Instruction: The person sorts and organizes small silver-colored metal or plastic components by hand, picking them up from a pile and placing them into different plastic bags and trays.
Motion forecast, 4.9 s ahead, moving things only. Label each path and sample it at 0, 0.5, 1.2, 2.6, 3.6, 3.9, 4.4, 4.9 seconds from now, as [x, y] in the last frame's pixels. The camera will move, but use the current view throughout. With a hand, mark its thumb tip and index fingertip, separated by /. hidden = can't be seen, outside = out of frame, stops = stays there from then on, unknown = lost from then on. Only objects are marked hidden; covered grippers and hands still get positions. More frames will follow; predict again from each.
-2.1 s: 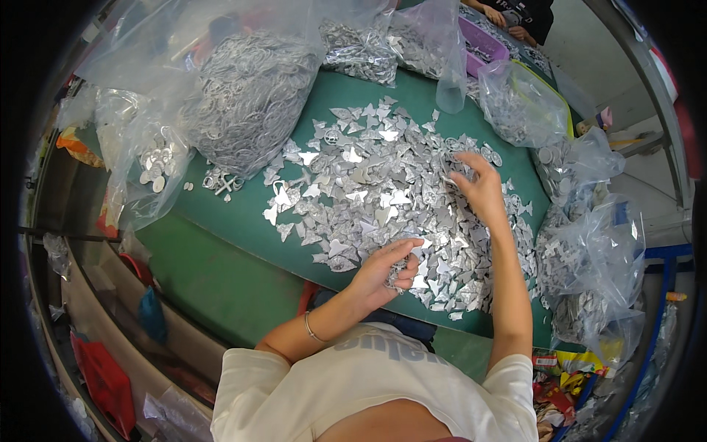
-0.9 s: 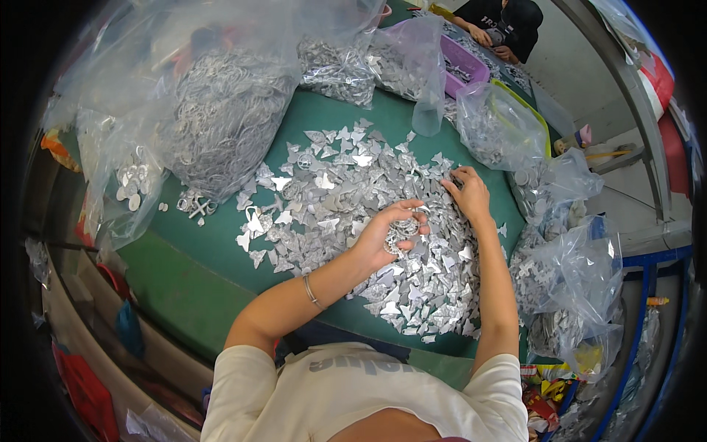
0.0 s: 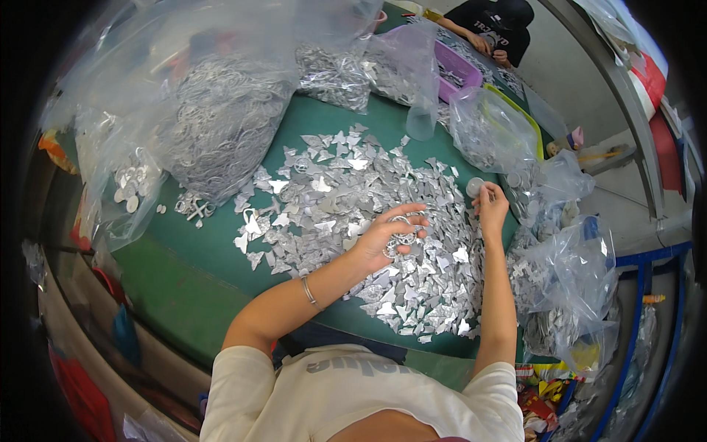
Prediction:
bunch of silver ring-shaped pendants: [400, 236] [397, 238] [413, 241] [402, 237] [418, 241] [413, 239] [404, 235] [418, 251]
large round silver disc: [475, 188] [441, 239] [456, 263] [452, 241] [347, 299] [151, 231] hidden hidden
left hand: [414, 227]/[423, 208] [412, 213]/[422, 218] [427, 225]/[436, 223] [396, 196]/[429, 205] [421, 213]/[439, 217] [415, 204]/[434, 205] [400, 199]/[416, 204] [403, 211]/[438, 229]
right hand: [482, 187]/[480, 185] [448, 235]/[441, 229] [451, 238]/[441, 235] [472, 216]/[455, 206] [349, 297]/[329, 277] [158, 228]/[155, 206] [394, 203]/[385, 184] [406, 248]/[416, 229]

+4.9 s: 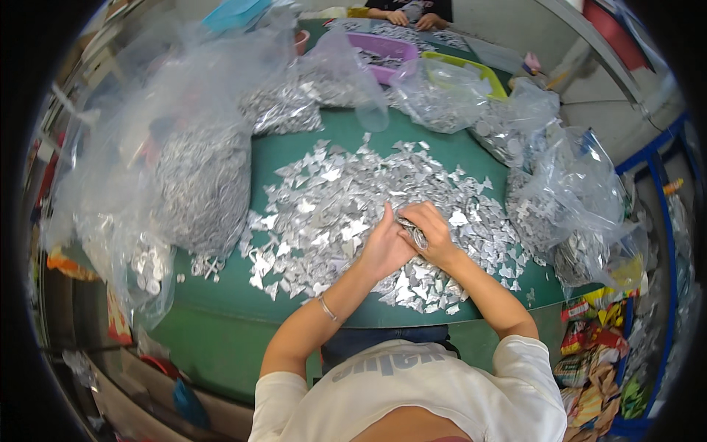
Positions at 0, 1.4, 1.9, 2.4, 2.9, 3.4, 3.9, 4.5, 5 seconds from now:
bunch of silver ring-shaped pendants: [412, 231] [275, 106] hidden hidden hidden hidden hidden hidden hidden
silver ring-shaped pendant: hidden hidden hidden hidden hidden [277, 220] [220, 179] hidden hidden
left hand: [384, 201]/[424, 204] [389, 197]/[423, 198] [413, 208]/[433, 208] [382, 204]/[381, 184] [290, 198]/[286, 174] [281, 234]/[288, 207] [232, 189]/[223, 171] [224, 146]/[229, 124] [301, 224]/[298, 213]
right hand: [401, 233]/[402, 212] [249, 59]/[248, 87] [216, 52]/[222, 24] [423, 252]/[420, 228] [419, 258]/[416, 239] stops

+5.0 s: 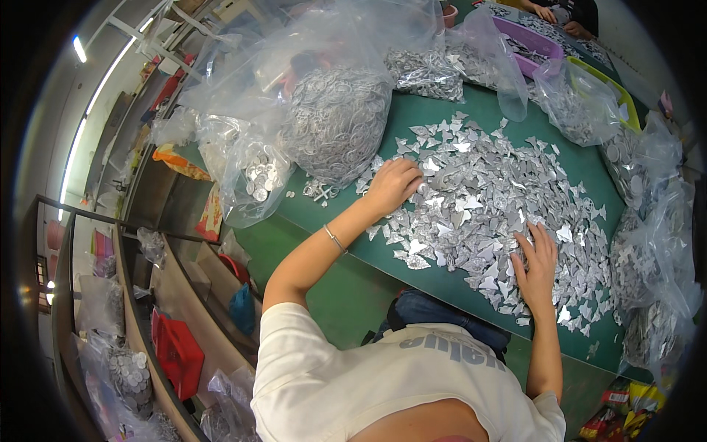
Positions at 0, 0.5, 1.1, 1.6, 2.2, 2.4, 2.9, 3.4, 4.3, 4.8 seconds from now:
left hand: [420, 183]/[419, 173] [412, 177]/[409, 169] [388, 162]/[387, 160] [415, 192]/[420, 183] [405, 171]/[407, 164] [408, 175]/[408, 169] [404, 177]/[399, 175] [381, 183]/[378, 179] [419, 175]/[412, 178] [350, 187]/[351, 194]

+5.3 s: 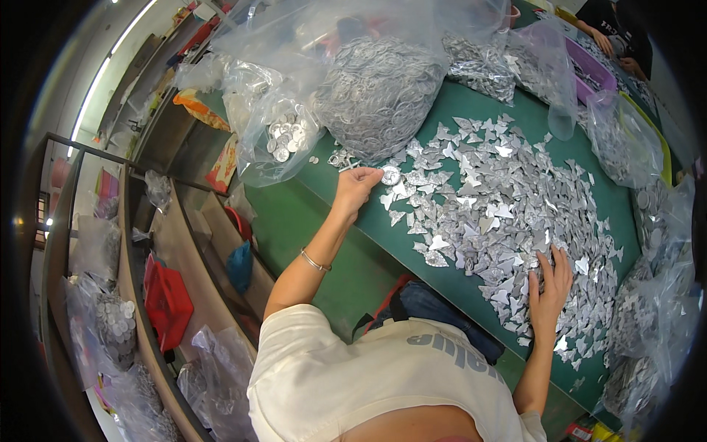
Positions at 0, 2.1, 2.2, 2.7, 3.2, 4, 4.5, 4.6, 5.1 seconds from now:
left hand: [382, 173]/[381, 178] [395, 202]/[396, 192] [397, 205]/[397, 193] [412, 199]/[417, 190] [428, 227]/[434, 211] [411, 182]/[410, 181] [415, 183]/[407, 172] [416, 190]/[410, 174] [410, 202]/[407, 191]

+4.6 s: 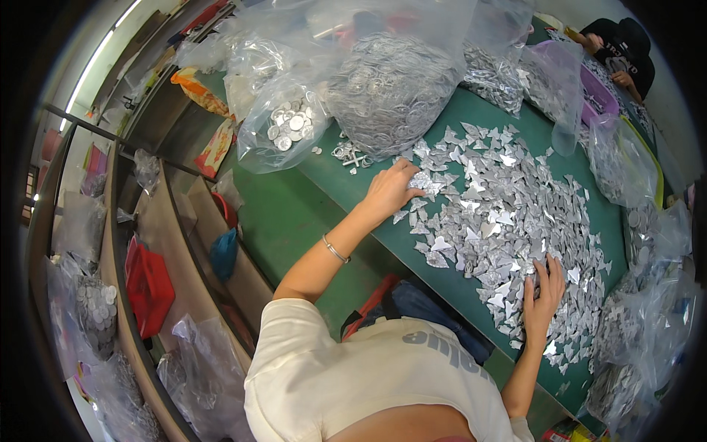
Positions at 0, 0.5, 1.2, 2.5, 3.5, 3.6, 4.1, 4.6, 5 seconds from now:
small silver charm: hidden hidden [393, 201] [277, 156] hidden hidden hidden hidden hidden
left hand: [420, 190]/[415, 173] [414, 201]/[412, 190] [406, 205]/[403, 195] [271, 146]/[271, 139] [311, 50]/[315, 47] [305, 46]/[309, 45] [379, 165]/[385, 147] [467, 255]/[485, 243] [472, 263]/[483, 253]

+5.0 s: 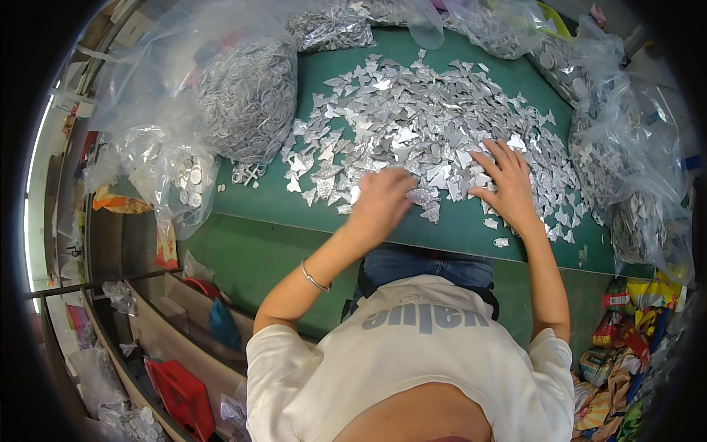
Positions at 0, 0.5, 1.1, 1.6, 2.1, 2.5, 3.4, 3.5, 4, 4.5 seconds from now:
small flat silver piece: hidden [417, 194] [363, 196] [475, 196] hidden hidden hidden hidden hidden hidden
left hand: [404, 195]/[407, 179] [415, 205]/[414, 186] [368, 199]/[370, 183] [398, 217]/[397, 191] [370, 190]/[363, 159] [362, 184]/[357, 158] [356, 183]/[353, 158] [356, 183]/[353, 158] [359, 186]/[355, 160] [360, 190]/[355, 164]
right hand: [473, 191]/[479, 153] [436, 146]/[436, 136] [454, 146]/[451, 131] [481, 198]/[479, 192] [559, 174]/[555, 165] [534, 160]/[541, 152] [603, 204]/[591, 176] [601, 205]/[591, 181] [577, 199]/[572, 188] [540, 179]/[535, 167]

